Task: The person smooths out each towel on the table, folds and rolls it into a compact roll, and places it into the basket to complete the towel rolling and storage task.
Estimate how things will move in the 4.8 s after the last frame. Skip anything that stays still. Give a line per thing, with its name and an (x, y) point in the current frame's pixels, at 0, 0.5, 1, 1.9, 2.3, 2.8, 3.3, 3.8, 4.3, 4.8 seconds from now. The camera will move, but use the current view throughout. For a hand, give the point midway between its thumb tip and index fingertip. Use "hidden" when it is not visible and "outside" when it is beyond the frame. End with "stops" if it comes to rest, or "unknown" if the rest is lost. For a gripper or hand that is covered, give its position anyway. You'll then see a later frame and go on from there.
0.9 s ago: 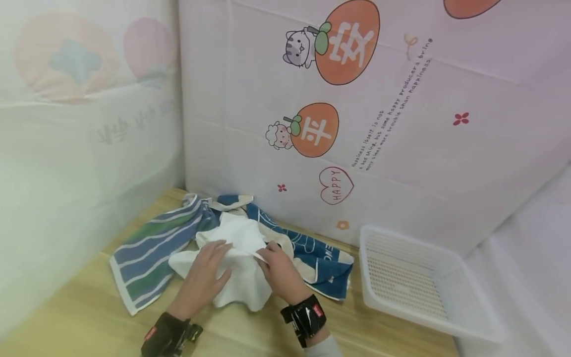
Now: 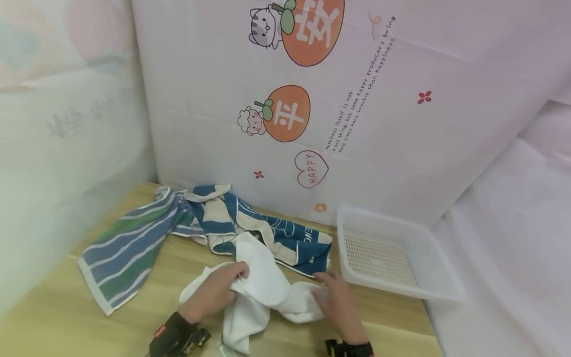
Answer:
white towel: (257, 290) (259, 306) (273, 306) (295, 300) (267, 306) (267, 294) (267, 261) (265, 224) (220, 252) (223, 293)
left hand: (245, 285) (263, 288) (280, 279) (291, 242) (313, 230) (262, 261) (213, 239) (145, 164) (99, 256) (100, 316)
right hand: (316, 282) (271, 291) (287, 275) (364, 243) (306, 236) (323, 220) (368, 208) (395, 194) (355, 281) (316, 350)

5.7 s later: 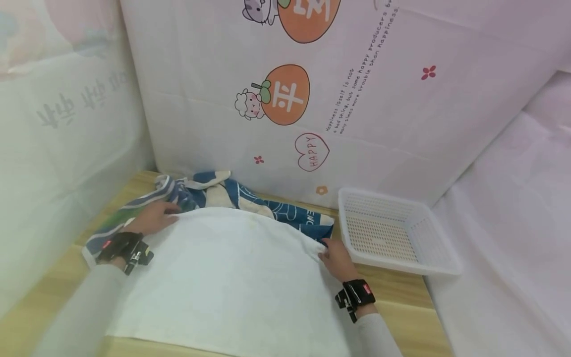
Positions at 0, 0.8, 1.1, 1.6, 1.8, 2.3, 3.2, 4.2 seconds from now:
white towel: (232, 282) (226, 291) (227, 283) (225, 280) (225, 279) (225, 264) (220, 285) (225, 278)
left hand: (185, 213) (170, 215) (149, 208) (138, 200) (139, 199) (128, 183) (91, 284) (130, 286)
right hand: (326, 247) (344, 250) (343, 233) (330, 230) (330, 234) (343, 208) (358, 293) (330, 303)

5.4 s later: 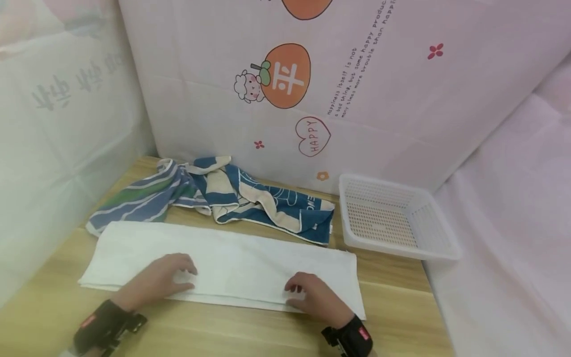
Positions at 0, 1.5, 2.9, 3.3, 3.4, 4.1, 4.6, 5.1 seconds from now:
white towel: (227, 266) (226, 271) (216, 255) (226, 259) (239, 261) (265, 252) (280, 262) (282, 264)
left hand: (197, 280) (123, 241) (112, 204) (181, 172) (222, 176) (301, 256) (263, 241) (256, 253)
right hand: (294, 296) (318, 270) (301, 257) (288, 245) (284, 235) (308, 253) (333, 253) (343, 263)

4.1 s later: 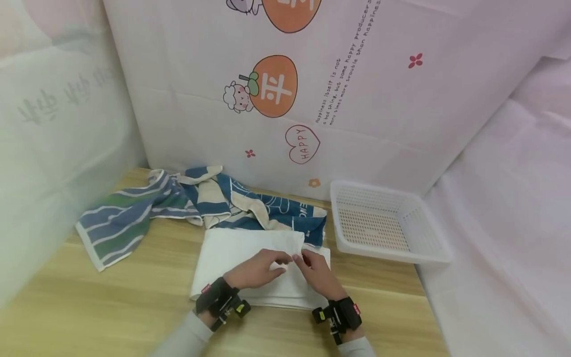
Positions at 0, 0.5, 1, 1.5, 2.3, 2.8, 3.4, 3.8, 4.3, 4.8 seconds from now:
white towel: (257, 260) (272, 270) (275, 272) (269, 271) (260, 268) (270, 263) (272, 269) (271, 269) (270, 267) (270, 253)
teal and cream patterned towel: (252, 207) (252, 207) (252, 207) (252, 207) (252, 207) (252, 207) (236, 197) (232, 198) (205, 194) (200, 202)
left hand: (294, 262) (255, 248) (249, 261) (229, 242) (217, 253) (249, 263) (265, 213) (255, 211) (183, 181) (232, 236)
right hand: (301, 259) (325, 259) (336, 269) (318, 276) (306, 254) (295, 252) (296, 251) (295, 252) (280, 256) (279, 246)

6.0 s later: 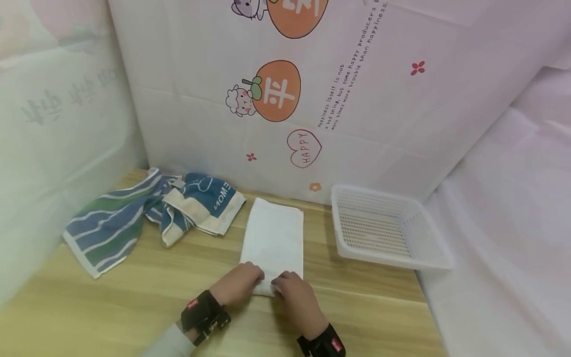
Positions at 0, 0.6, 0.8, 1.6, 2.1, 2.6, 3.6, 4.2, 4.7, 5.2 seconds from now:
white towel: (273, 248) (272, 251) (272, 250) (272, 255) (271, 249) (272, 244) (269, 251) (265, 270) (263, 282) (261, 267)
left hand: (266, 281) (266, 291) (267, 284) (269, 279) (269, 272) (271, 258) (270, 266) (267, 264) (265, 277) (264, 265)
right hand: (280, 289) (282, 288) (286, 288) (288, 290) (284, 271) (287, 265) (283, 271) (281, 276) (272, 275) (276, 267)

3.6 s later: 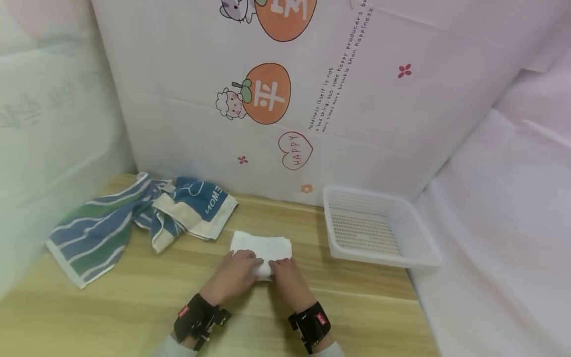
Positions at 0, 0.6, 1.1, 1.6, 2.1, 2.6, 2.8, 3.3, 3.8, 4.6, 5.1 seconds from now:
white towel: (262, 254) (258, 273) (256, 285) (254, 270) (252, 272) (261, 263) (276, 244) (317, 221) (356, 214) (342, 224) (340, 223)
left hand: (264, 269) (260, 267) (258, 280) (257, 269) (252, 273) (262, 267) (277, 249) (318, 223) (346, 219) (347, 252) (348, 249)
right hand: (276, 274) (274, 279) (265, 278) (269, 270) (266, 276) (276, 269) (290, 253) (328, 230) (373, 233) (351, 232) (347, 228)

